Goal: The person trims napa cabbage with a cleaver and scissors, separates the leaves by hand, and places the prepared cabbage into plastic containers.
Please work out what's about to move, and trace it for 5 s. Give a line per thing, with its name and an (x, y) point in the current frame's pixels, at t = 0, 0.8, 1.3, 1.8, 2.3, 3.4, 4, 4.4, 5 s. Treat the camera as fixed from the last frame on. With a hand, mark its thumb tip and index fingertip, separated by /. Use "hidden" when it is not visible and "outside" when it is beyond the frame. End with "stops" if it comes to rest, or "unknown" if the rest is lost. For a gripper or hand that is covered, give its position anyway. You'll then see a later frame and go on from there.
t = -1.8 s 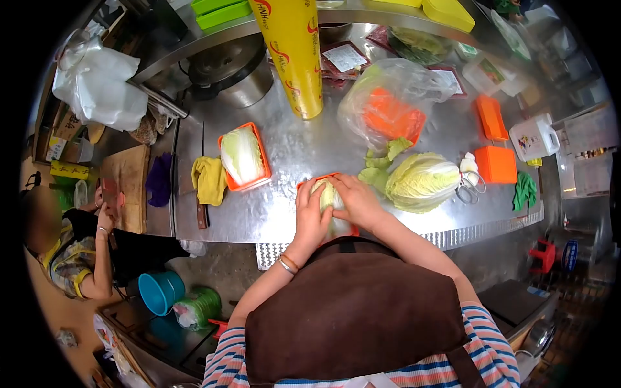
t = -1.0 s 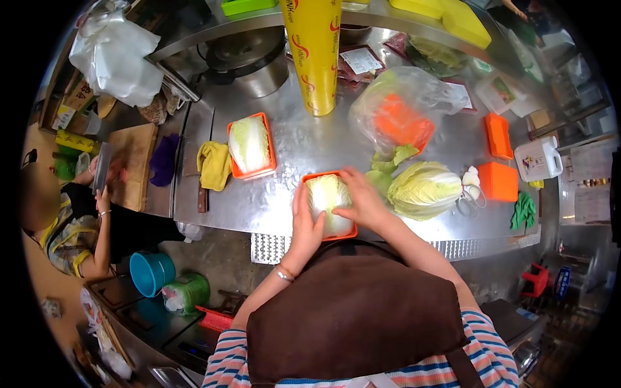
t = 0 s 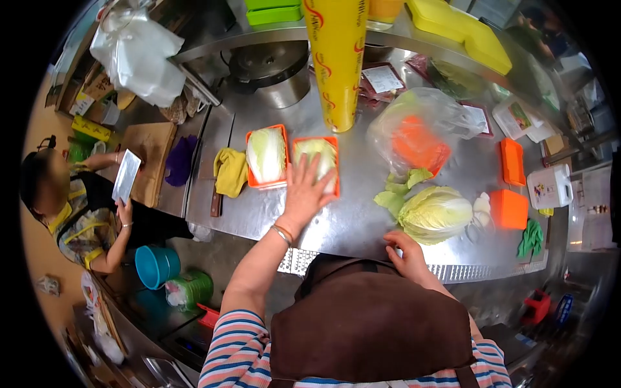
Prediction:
orange tray with cabbage leaves: (316, 167) (307, 154) stops
orange plastic tray: (508, 209) (508, 209) (506, 208) (520, 202) (347, 220) (367, 229) stops
small pale cabbage leaf: hidden hidden hidden hidden hidden (344, 190) (348, 200) (368, 216) (369, 222)
napa cabbage leaf: hidden hidden hidden hidden hidden (376, 183) (411, 209) (403, 201) (378, 203)
left hand: (334, 197)/(333, 172) (415, 235)/(427, 211) (428, 236)/(441, 209) (411, 225)/(415, 204) (339, 227)/(333, 205) (367, 196)/(374, 190) (358, 206)/(363, 205) (373, 216)/(373, 220) (374, 235)/(369, 209)
right hand: (388, 249)/(386, 239) (455, 244)/(476, 219) (507, 218)/(527, 196) (516, 220)/(525, 179) (430, 220)/(434, 198) (390, 228)/(402, 201) (402, 210)/(403, 201) (396, 212)/(400, 195) (377, 215)/(380, 197)

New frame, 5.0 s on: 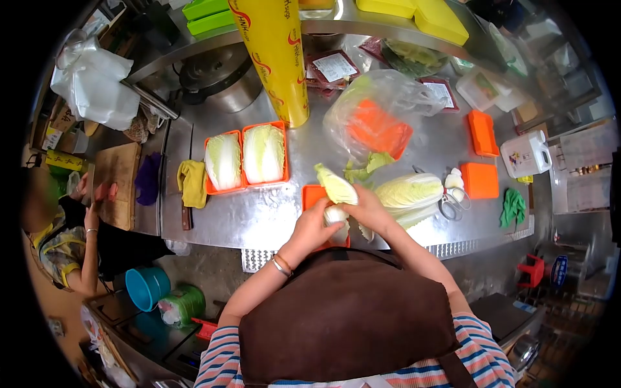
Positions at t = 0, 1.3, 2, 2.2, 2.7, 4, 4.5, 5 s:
napa cabbage leaf: (342, 194) (321, 208) (332, 217) (335, 216) (339, 217) hidden hidden hidden
napa cabbage leaf: hidden hidden hidden (408, 221) (393, 219) (328, 216) (337, 220) (340, 223)
left hand: (341, 227)/(333, 201) (315, 215)/(313, 191) (335, 211)/(329, 185) (334, 211)/(327, 189) (332, 215)/(330, 193) (328, 223)/(320, 193) (335, 208)/(327, 195) (335, 208)/(330, 190)
right hand: (341, 206)/(343, 187) (325, 213)/(329, 191) (343, 221)/(346, 201) (355, 233)/(356, 217) (407, 231)/(406, 221) (334, 221)/(335, 197) (339, 210)/(341, 193) (340, 208)/(343, 196)

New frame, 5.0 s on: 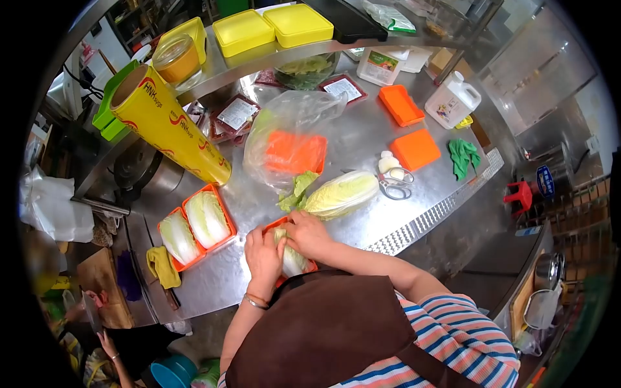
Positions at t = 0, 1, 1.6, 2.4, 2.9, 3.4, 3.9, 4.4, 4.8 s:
napa cabbage head: (342, 194) (323, 193) (329, 184) (341, 182) stops
napa cabbage leaf: (292, 252) (277, 243) (277, 243) hidden hidden hidden hidden hidden hidden
napa cabbage leaf: hidden hidden (355, 175) (265, 245) (269, 243) (271, 247) (272, 250) (284, 249) (294, 245)
left hand: (283, 241)/(271, 227) (337, 226)/(307, 197) (325, 204)/(298, 183) (263, 261)/(249, 240) (272, 255)/(261, 237) (276, 263)/(261, 235) (281, 269)/(264, 237) (283, 255)/(264, 230) (291, 250)/(274, 226)
right hand: (287, 239)/(286, 227) (333, 205)/(333, 182) (365, 169)/(352, 171) (284, 268)/(270, 239) (293, 273)/(277, 250) (280, 257)/(269, 227) (281, 264)/(272, 237) (302, 228)/(302, 207) (368, 193)/(373, 182)

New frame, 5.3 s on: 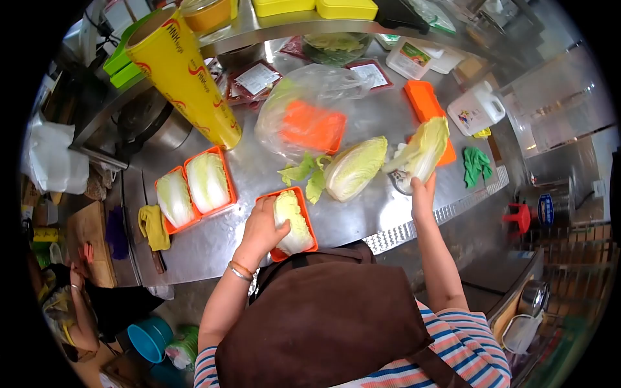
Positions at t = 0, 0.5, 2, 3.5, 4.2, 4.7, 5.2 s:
napa cabbage leaf: (291, 222) (281, 219) (259, 217) hidden hidden hidden hidden
napa cabbage leaf: (425, 153) (415, 155) (292, 191) (274, 210) (281, 214) (280, 220) (278, 222)
napa cabbage leaf: hidden (391, 150) (393, 133) stops
left hand: (288, 222)/(275, 198) (272, 218)/(262, 190) (302, 194)/(307, 174) (271, 240)/(251, 208) (281, 218)/(274, 194) (287, 211)/(279, 194) (276, 216)/(266, 196)
right hand: (413, 180)/(422, 162) (411, 187)/(410, 168) (313, 208)/(301, 205) (291, 223)/(291, 224) (285, 213)/(284, 187) (294, 212)/(288, 196) (293, 210)/(287, 202)

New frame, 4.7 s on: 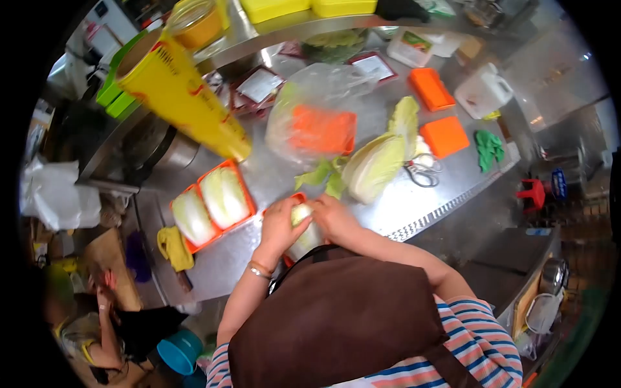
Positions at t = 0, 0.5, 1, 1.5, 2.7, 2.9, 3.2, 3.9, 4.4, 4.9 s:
napa cabbage leaf: (303, 228) (301, 229) (304, 227) (300, 227) (301, 227) (295, 230) (296, 229) (290, 227) stops
napa cabbage leaf: (405, 124) (405, 124) (405, 124) (405, 124) (405, 124) (405, 124) (405, 124) (416, 109) (294, 201) (281, 218)
left hand: (309, 218)/(299, 202) (298, 225)/(286, 206) (298, 227)/(292, 206) (308, 253)/(287, 213) (308, 257)/(290, 216) (294, 257)/(273, 222) (294, 259)/(279, 230) (268, 279)/(253, 267) (346, 251)/(312, 219) (290, 251)/(283, 231)
right hand: (316, 218)/(308, 202) (314, 216)/(307, 208) (320, 221)/(312, 202) (318, 240)/(310, 204) (319, 246)/(294, 208) (320, 248)/(296, 209) (318, 242)/(302, 206) (423, 122)/(425, 107) (322, 230)/(309, 198) (299, 228)/(302, 223)

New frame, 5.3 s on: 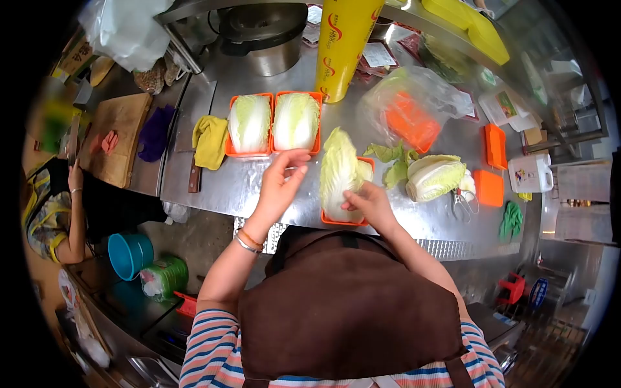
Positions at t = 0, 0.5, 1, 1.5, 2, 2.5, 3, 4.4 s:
napa cabbage leaf: (340, 175) (350, 183) (349, 179) (350, 182) (352, 185) (353, 187) (353, 188) (353, 180)
left hand: (305, 169)/(305, 152) (345, 195)/(348, 168) (341, 198)/(345, 158) (343, 205)/(348, 166) (351, 189)/(346, 159) (351, 184)/(343, 156) (347, 182)/(342, 161) (352, 185)/(348, 160)
right hand: (348, 191)/(346, 188) (344, 202)/(348, 205) (342, 192)/(353, 158) (343, 199)/(347, 168) (351, 182)/(356, 162) (360, 177)/(361, 162) (357, 178)/(358, 162) (353, 194)/(356, 170)

